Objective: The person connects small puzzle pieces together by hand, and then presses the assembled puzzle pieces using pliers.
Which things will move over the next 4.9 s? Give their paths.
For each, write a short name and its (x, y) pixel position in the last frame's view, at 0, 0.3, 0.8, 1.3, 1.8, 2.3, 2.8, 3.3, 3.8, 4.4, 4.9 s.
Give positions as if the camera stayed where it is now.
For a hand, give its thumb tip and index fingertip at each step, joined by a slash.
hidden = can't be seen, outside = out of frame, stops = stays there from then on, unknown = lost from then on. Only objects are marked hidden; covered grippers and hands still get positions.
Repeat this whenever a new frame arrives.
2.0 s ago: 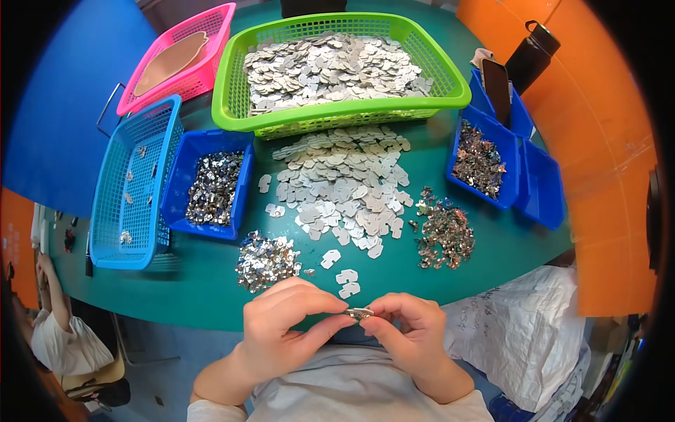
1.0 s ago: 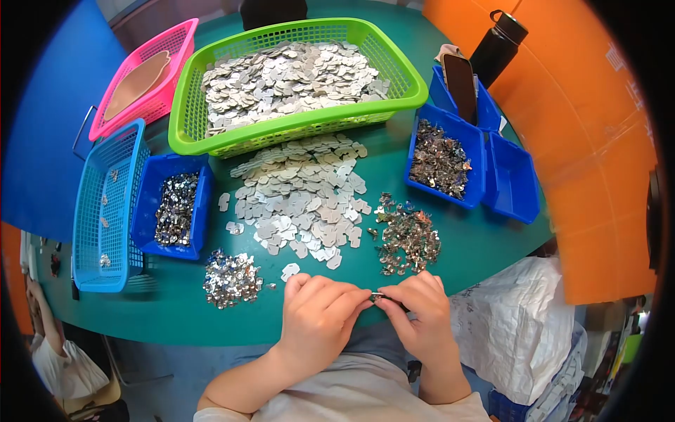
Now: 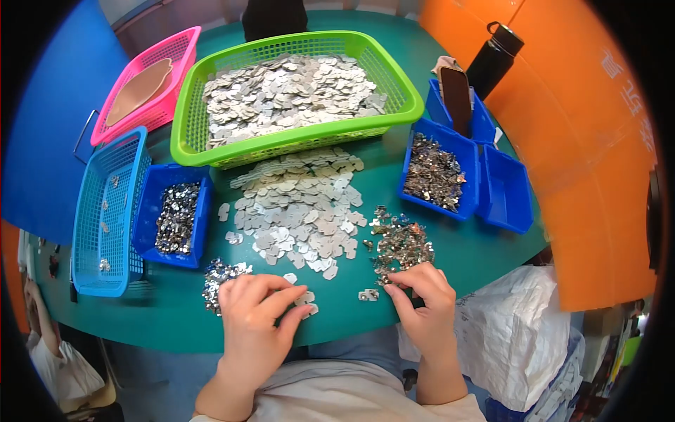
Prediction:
small grey notched plate: (310, 309) (310, 309) (307, 308) (303, 311) (299, 314) (294, 318) (293, 334) (310, 351) (315, 328) stops
left hand: (308, 310)/(303, 292) (305, 318)/(294, 294) (308, 312)/(304, 302) (311, 300)/(310, 292) (294, 311)/(295, 302) (280, 328)/(277, 318) (275, 341)/(271, 335) (299, 361)/(293, 350) (252, 306)/(247, 292) (264, 304)/(266, 302) (283, 346)/(272, 318)
right hand: (391, 286)/(394, 279) (388, 282)/(388, 277) (385, 281)/(387, 275) (394, 272)/(397, 270) (390, 282)/(394, 277) (300, 335)/(303, 319) (290, 342)/(288, 322) (311, 355)/(303, 345) (317, 339)/(315, 330) stops

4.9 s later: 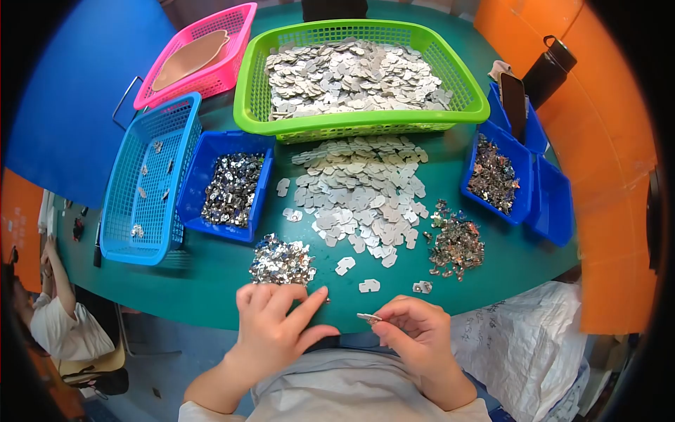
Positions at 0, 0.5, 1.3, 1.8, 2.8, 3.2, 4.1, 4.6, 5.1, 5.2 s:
small grey notched plate: (368, 316) (366, 317) (353, 333) (348, 346) (359, 344) (434, 319) (452, 287) (453, 285) (446, 285) (446, 285)
tiny shiny metal contact: (326, 300) (332, 318) (344, 354) (341, 351) (352, 346) hidden hidden hidden hidden hidden
left hand: (330, 332)/(325, 302) (327, 337)/(325, 319) (338, 352)/(346, 366) (336, 350)/(344, 363) (348, 352)/(348, 339) (418, 327)/(424, 318) (440, 293)/(447, 288) (438, 294)/(445, 286) (363, 299)/(365, 280) (363, 299)/(362, 279)
right hand: (373, 326)/(374, 317) (371, 327)/(372, 318) (368, 341)/(362, 330) (356, 356)/(354, 342) (364, 352)/(365, 342) (433, 327)/(436, 318) (452, 295)/(458, 286) (457, 294)/(462, 285) (446, 282)/(452, 276) (446, 280)/(451, 275)

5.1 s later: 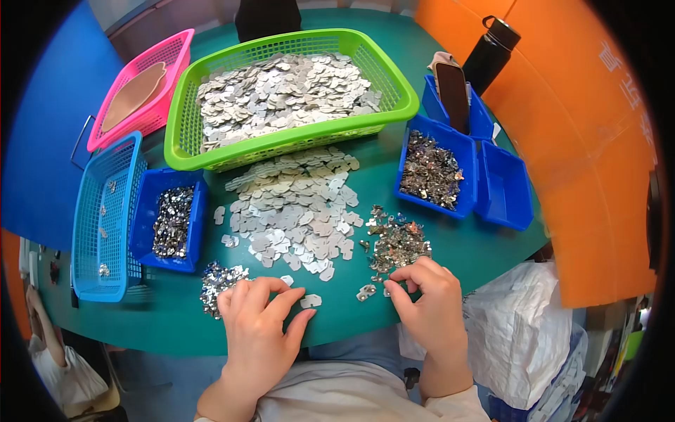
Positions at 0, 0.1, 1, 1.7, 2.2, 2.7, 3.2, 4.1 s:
small grey notched plate: (310, 301) (310, 301) (317, 320) (316, 327) (317, 340) (317, 346) (304, 327) (291, 327)
left hand: (305, 314)/(301, 297) (305, 314)/(299, 296) (304, 331)/(300, 322) (309, 342)/(305, 335) (303, 350)/(301, 341) (304, 353)/(304, 344) (245, 308)/(238, 298) (226, 304)/(223, 294)
right hand: (390, 287)/(396, 281) (391, 285)/(395, 280) (326, 336)/(328, 325) (326, 338)/(326, 326) (315, 345)/(316, 336) (320, 348)/(315, 343) (313, 336)/(310, 326) (298, 334)/(297, 326)

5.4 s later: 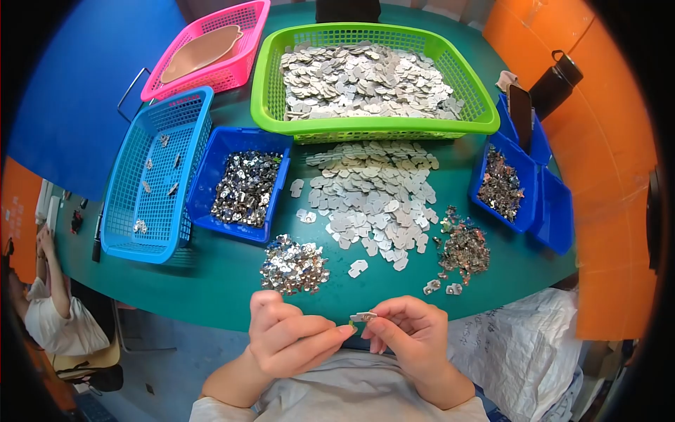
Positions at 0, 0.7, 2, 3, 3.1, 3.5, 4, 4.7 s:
small grey notched plate: (362, 316) (365, 324) (401, 304) stops
small grey notched plate: (358, 268) (358, 268) (358, 268) (364, 276) (366, 278) (357, 295) (352, 302) (369, 303)
left hand: (341, 330)/(346, 329) (345, 335)/(355, 336) (391, 313)/(394, 307) (356, 281)/(356, 274) (356, 284)/(356, 280) (347, 299)/(350, 296) (342, 304)/(344, 301) (360, 317)/(355, 306)
right hand: (371, 323)/(368, 314) (373, 329)/(370, 321) (407, 311)/(410, 306) (429, 309)/(433, 304) (455, 292)/(459, 288) (452, 260)/(459, 253) (447, 235)/(449, 237) (384, 307)/(377, 307)

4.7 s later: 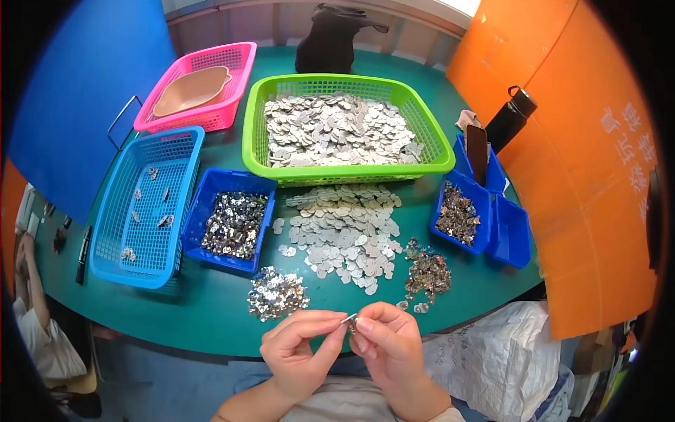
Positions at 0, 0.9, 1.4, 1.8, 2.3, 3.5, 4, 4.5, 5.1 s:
small grey notched plate: (349, 318) (323, 365) (288, 341) (287, 337) (288, 337) (267, 351) (267, 366) (281, 372) (285, 372)
yellow-handled pliers: hidden (575, 290) (575, 290) (575, 290) (544, 283) outside outside (270, 399) (261, 367)
left hand: (342, 331)/(338, 320) (329, 379)/(315, 365) (287, 340)/(277, 336) (284, 338)/(277, 333) (285, 335)/(279, 334) (267, 354)/(254, 348) (272, 370)/(255, 366) (285, 377)/(274, 376) (285, 377)/(277, 373)
right hand: (362, 319)/(356, 320) (333, 364)/(331, 358) (469, 318)/(470, 306) (495, 319)/(501, 303) (523, 300)/(533, 263) (364, 356)/(351, 363) (323, 381)/(325, 367) (345, 375)/(348, 361) (352, 373)/(346, 360)

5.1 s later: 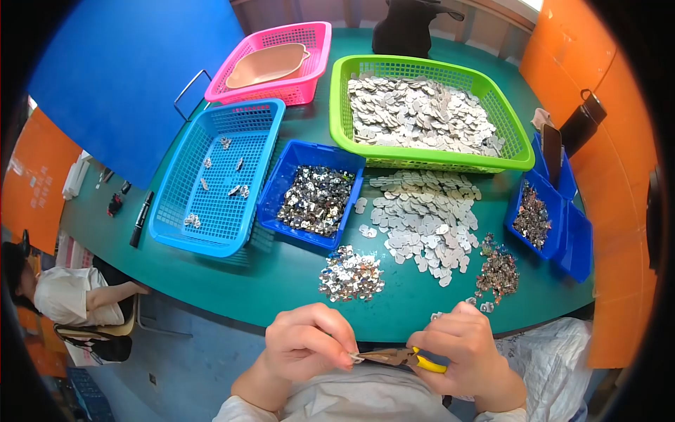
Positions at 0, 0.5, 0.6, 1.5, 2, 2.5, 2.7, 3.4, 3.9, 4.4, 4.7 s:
small grey notched plate: (355, 358) (363, 357) (363, 360) (377, 362) (388, 344) (392, 343) (393, 346) (399, 349) (398, 352) (396, 350) (395, 348)
yellow-handled pliers: (407, 357) (412, 357) (411, 358) (424, 364) (439, 340) (430, 344) (430, 350) (442, 359) (451, 364) (430, 359) (427, 355)
left hand: (354, 363)/(349, 359) (359, 358)/(359, 349) (359, 361)/(359, 351) (369, 361)/(374, 355) (382, 348)/(383, 339) (388, 349)/(388, 339) (389, 351)/(390, 342) (386, 357)/(392, 347) (381, 356)/(388, 347) stops
right hand: (415, 365)/(415, 351) (416, 367)/(419, 353) (413, 369)/(418, 355) (416, 380)/(426, 364) (403, 360)/(407, 337) (395, 348)/(394, 339) (394, 349)/(396, 342) (400, 351)/(407, 347) (399, 355)/(406, 350) (397, 352)/(401, 346) (396, 351)/(399, 344)

